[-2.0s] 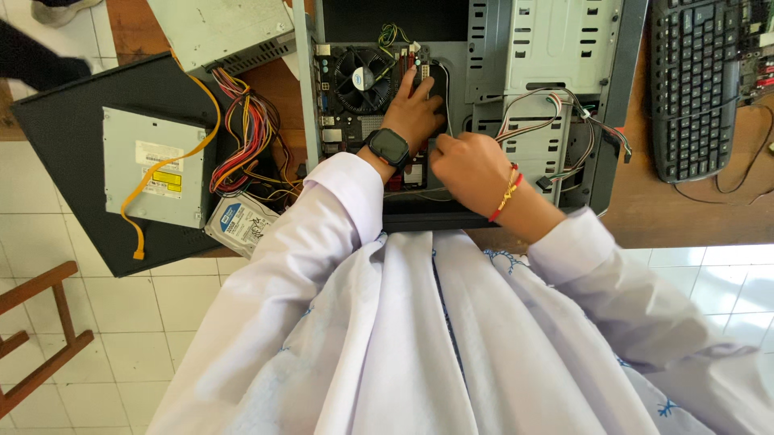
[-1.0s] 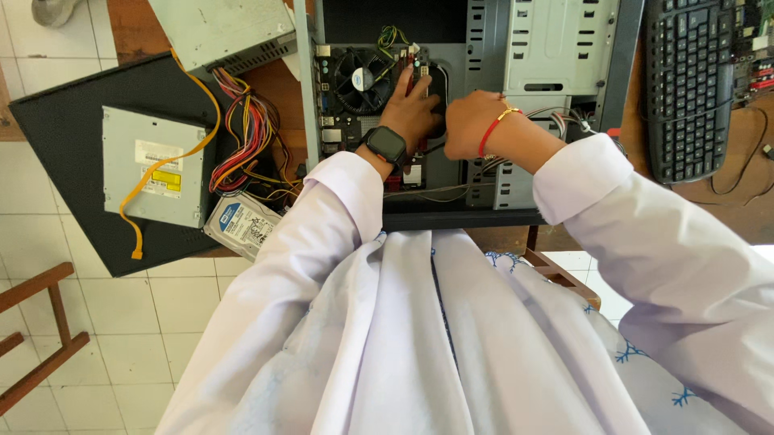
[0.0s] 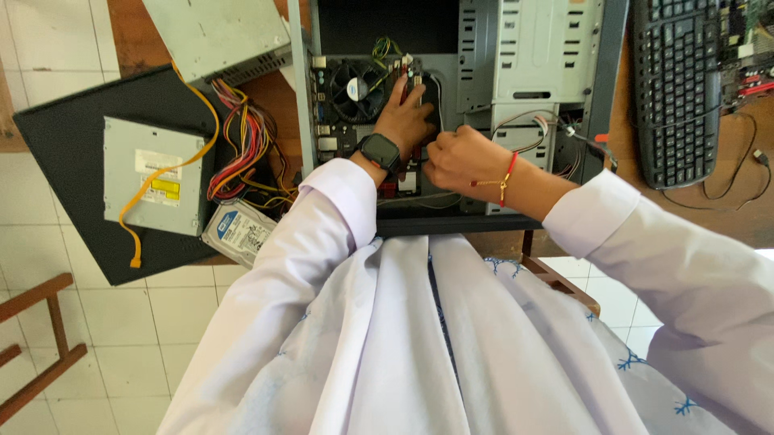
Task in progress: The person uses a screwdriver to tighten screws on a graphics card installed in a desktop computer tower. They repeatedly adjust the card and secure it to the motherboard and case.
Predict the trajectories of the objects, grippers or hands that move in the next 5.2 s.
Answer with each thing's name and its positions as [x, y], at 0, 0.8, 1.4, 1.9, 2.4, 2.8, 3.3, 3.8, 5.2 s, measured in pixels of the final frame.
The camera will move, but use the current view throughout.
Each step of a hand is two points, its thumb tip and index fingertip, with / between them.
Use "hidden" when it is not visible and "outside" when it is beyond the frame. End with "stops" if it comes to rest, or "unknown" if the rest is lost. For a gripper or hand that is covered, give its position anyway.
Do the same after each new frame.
left hand: [404, 168]/[425, 133] [413, 131]/[425, 125] [420, 134]/[427, 129] [409, 138]/[423, 127] [415, 149]/[425, 141] [434, 207]/[415, 158] [364, 214]/[328, 136] [423, 132]/[437, 109] [424, 165]/[430, 157]
right hand: [437, 165]/[447, 171] [440, 162]/[448, 164] [437, 164]/[434, 172] [446, 152]/[438, 153] [452, 156]/[447, 159] [450, 156]/[447, 158] [446, 171]/[452, 166] [436, 168]/[447, 162] [435, 166]/[449, 165]

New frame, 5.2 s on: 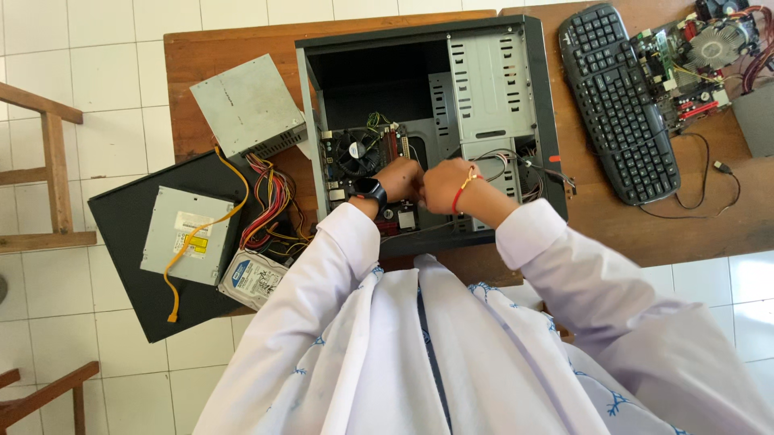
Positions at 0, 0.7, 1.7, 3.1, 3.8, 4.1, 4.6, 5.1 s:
screwdriver with dark handle: [423, 191] [414, 185] [419, 174] [412, 180] [416, 178] [411, 178] [417, 186] [410, 180]
right hand: [427, 196]/[439, 195] [423, 194]/[418, 185] [434, 187]/[426, 176] [433, 192]/[413, 174] [427, 183]/[428, 184] [424, 185]/[416, 186] [423, 198]/[434, 172] [421, 191]/[416, 190]

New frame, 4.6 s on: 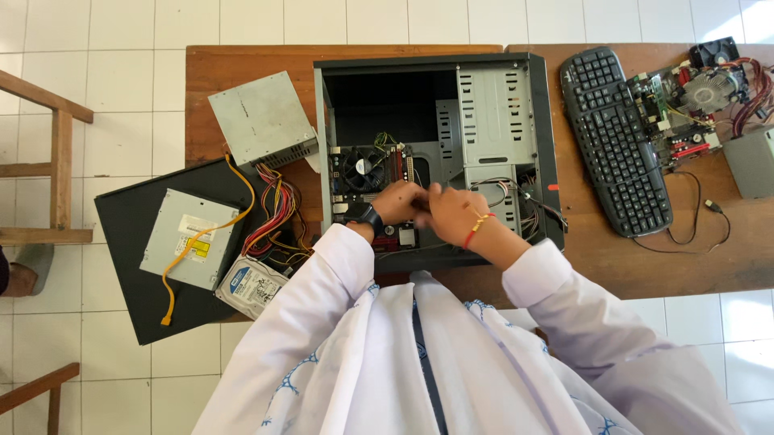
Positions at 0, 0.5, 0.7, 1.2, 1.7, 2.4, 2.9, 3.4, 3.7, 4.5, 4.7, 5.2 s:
left hand: [430, 213]/[434, 209] [421, 207]/[424, 207] [423, 206]/[423, 205] [437, 213]/[429, 210] [428, 211]/[425, 208] [424, 214]/[420, 215] [430, 213]/[427, 212] [424, 209]/[419, 212] [424, 215]/[423, 213] [419, 212]/[416, 214] [426, 215]/[425, 213] [429, 212]/[425, 214]
right hand: [427, 217]/[439, 193] [426, 210]/[421, 209] [425, 205]/[420, 208] [429, 239]/[435, 201] [429, 207]/[420, 200] [429, 222]/[420, 212] [428, 215]/[431, 209] [426, 213]/[420, 208] [429, 224]/[427, 199] [422, 222]/[416, 215] [423, 212]/[431, 193] [429, 221]/[426, 205]

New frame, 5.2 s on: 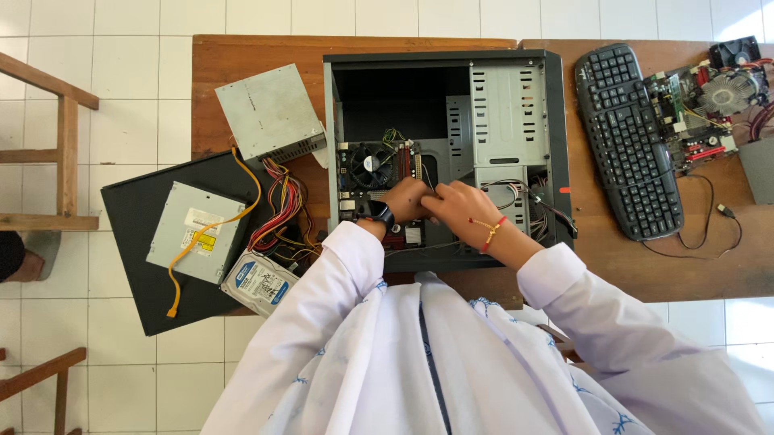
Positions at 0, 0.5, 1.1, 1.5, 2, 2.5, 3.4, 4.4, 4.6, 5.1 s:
screwdriver with dark handle: [431, 201] [429, 203] [424, 203] [423, 201] [432, 208] [426, 210] [425, 204] [475, 208] [484, 208] [492, 201]
left hand: [436, 211]/[432, 213] [435, 213]/[433, 213] [430, 210]/[425, 211] [429, 210]/[426, 212] [433, 217]/[437, 211] [425, 211]/[430, 211] [428, 215]/[428, 211] [420, 207]/[431, 204] [424, 212]/[432, 207] [409, 241]/[430, 208]
right hand: [437, 220]/[434, 205] [433, 223]/[433, 201] [434, 218]/[425, 214] [432, 221]/[424, 211] [436, 220]/[445, 220] [437, 220]/[437, 226] [430, 222]/[440, 217] [487, 219]/[493, 210] [487, 226]/[500, 224] [491, 216]/[502, 216]

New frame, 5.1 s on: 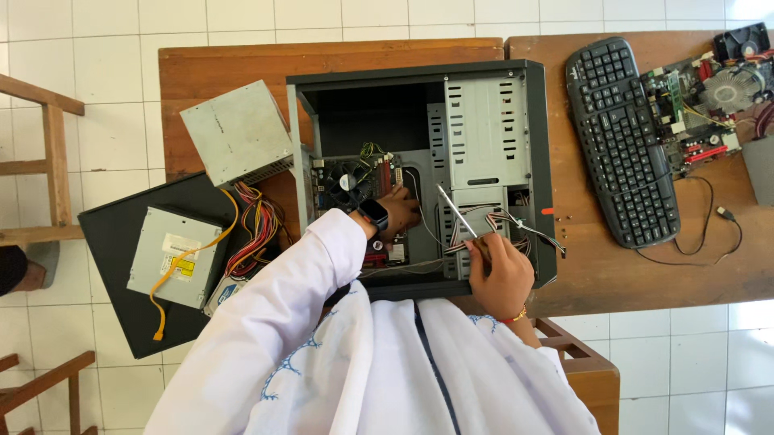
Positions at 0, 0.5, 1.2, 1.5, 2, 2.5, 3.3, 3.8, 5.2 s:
screwdriver with dark handle: [469, 230] [466, 227] [464, 226] [466, 229] [464, 226] [464, 223] [481, 214] [373, 153] [351, 155]
motherboard with red slots and black fan: [359, 211] [359, 211] [359, 211] [364, 212] [366, 212] [367, 210] [355, 204] [355, 204] [355, 194]
left hand: [394, 256]/[416, 219] [416, 215]/[407, 192] [410, 153]/[398, 153] [371, 140]/[347, 156] [372, 148]/[348, 155] [374, 146]/[349, 159] [268, 222]/[259, 200] [304, 246]/[294, 227] [303, 234]/[298, 221]
right hand: [468, 246]/[480, 246] [465, 241]/[480, 245] [465, 242]/[479, 244] [466, 245]/[481, 247] [464, 244]/[479, 247] [464, 240]/[480, 244] [477, 235]/[486, 223] [380, 166]/[387, 156] [342, 193]/[352, 157]

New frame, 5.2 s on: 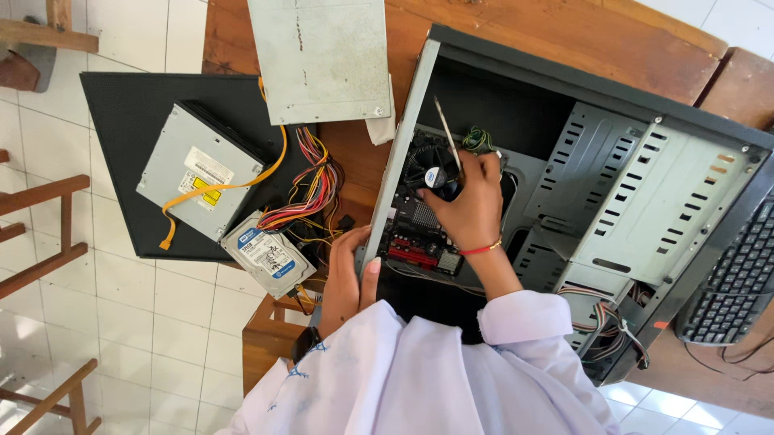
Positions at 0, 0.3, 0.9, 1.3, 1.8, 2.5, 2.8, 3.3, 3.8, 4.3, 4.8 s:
screwdriver with dark handle: [456, 151] [454, 149] [436, 159] [436, 158] [436, 152] [436, 148] [437, 145] [438, 143] [501, 173] [453, 261] [472, 298]
left hand: [373, 261]/[367, 232] [371, 258]/[366, 229] [370, 256]/[365, 231] [369, 259]/[365, 229] [345, 180]/[371, 180] [411, 248]/[397, 159] [398, 250]/[390, 166] [397, 239]/[391, 168] [326, 235]/[362, 215] [319, 263]/[360, 226] outside
right hand: [424, 195]/[457, 155] [429, 196]/[452, 150] [417, 203]/[430, 135] [417, 205]/[434, 141] [426, 203]/[437, 138] [428, 203]/[439, 137] [431, 206]/[438, 141] [425, 207]/[442, 139] [493, 203]/[502, 170] [455, 273]/[451, 257] [466, 297]/[466, 288]

